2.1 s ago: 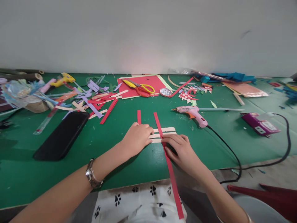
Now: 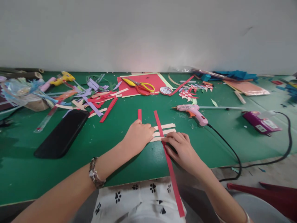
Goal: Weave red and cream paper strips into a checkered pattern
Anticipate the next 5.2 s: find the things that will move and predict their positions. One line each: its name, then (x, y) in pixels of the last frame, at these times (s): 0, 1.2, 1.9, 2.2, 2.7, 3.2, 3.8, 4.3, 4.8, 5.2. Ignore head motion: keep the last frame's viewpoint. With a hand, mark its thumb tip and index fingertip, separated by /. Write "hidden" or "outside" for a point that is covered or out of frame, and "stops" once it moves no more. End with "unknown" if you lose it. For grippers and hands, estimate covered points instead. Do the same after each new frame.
cream paper strip: (163, 126) (158, 128) (157, 128) (158, 127) (159, 127) stops
left hand: (151, 135)/(151, 134) (141, 138)/(142, 134) (139, 139)/(143, 134) (140, 139)/(145, 132) (150, 136)/(152, 136) (147, 137)/(150, 133) (151, 128)/(152, 130) (155, 129)/(157, 130) (152, 131)/(155, 133) (156, 134)/(156, 132)

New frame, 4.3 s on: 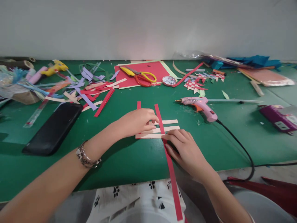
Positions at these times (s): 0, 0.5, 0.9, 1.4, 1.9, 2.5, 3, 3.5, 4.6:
left hand: (155, 125)/(157, 126) (151, 128)/(155, 129) (156, 131)/(156, 129) (156, 130)/(153, 132) (148, 133)/(147, 130) (149, 131)/(149, 136) (148, 135)/(143, 136) (151, 135)/(139, 138) (150, 133)/(157, 133)

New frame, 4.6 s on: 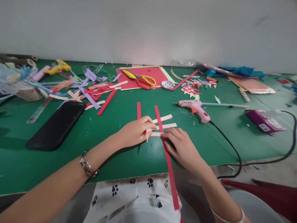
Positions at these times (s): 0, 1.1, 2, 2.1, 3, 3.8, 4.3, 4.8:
left hand: (150, 132)/(156, 131) (152, 132)/(157, 130) (143, 126)/(145, 122) (142, 125)/(143, 124) (145, 116)/(149, 117) (139, 126)/(142, 126) (142, 125)/(142, 127) (139, 126)/(141, 128)
right hand: (165, 141)/(160, 138) (165, 141)/(159, 131) stops

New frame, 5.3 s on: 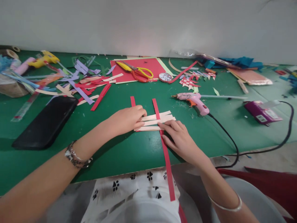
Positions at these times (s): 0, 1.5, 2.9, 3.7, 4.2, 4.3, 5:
left hand: (141, 121)/(142, 121) (137, 123)/(139, 121) (148, 122)/(149, 117) (144, 120)/(148, 115) (144, 115)/(145, 116) (144, 114)/(144, 116) (138, 111)/(145, 105)

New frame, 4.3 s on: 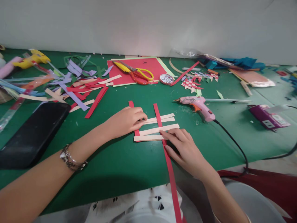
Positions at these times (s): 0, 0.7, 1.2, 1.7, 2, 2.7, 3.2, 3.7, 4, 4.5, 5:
cream paper strip: (157, 118) (159, 112) (154, 103) (157, 116) (157, 116) (156, 116) (155, 115) (154, 116) (154, 116) (154, 116) (153, 118)
left hand: (145, 121)/(144, 123) (138, 118)/(146, 111) (139, 117)/(145, 108) (140, 120)/(144, 120) (140, 121)/(148, 120) (152, 133)/(154, 128) (152, 131)/(153, 127) (153, 132)/(155, 128) (152, 133)/(154, 128) (153, 132)/(152, 130) (136, 132)/(140, 129)
right hand: (166, 145)/(159, 134) (166, 145)/(159, 134) (166, 145)/(158, 134) (166, 145)/(158, 133) (166, 145)/(158, 134) (167, 144)/(164, 124) (167, 144)/(163, 125) (167, 144)/(163, 126) (166, 144)/(162, 127) (167, 144)/(163, 127) (166, 144)/(161, 129)

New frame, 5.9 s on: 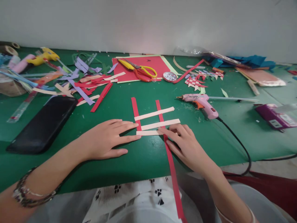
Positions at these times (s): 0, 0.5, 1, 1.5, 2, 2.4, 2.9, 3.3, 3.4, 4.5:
cream paper strip: (154, 114) (154, 114) (154, 114) (154, 114) (154, 113) (153, 114) (153, 111) (148, 106) (146, 103) (134, 105)
left hand: (126, 148)/(140, 139) (124, 147)/(138, 138) (131, 140)/(141, 127) (129, 156)/(143, 135) (128, 155)/(143, 135) (128, 154)/(143, 135) (128, 153)/(143, 133) (146, 120)/(146, 99) (148, 115)/(146, 109) (145, 111)/(145, 117)
right hand: (168, 139)/(158, 131) (168, 139)/(159, 133) (167, 140)/(158, 133) (168, 133)/(161, 133) (168, 111)/(161, 106) (168, 110)/(164, 108) (168, 107)/(158, 105) (158, 99)/(153, 101) (151, 99)/(145, 101) (164, 114)/(156, 118)

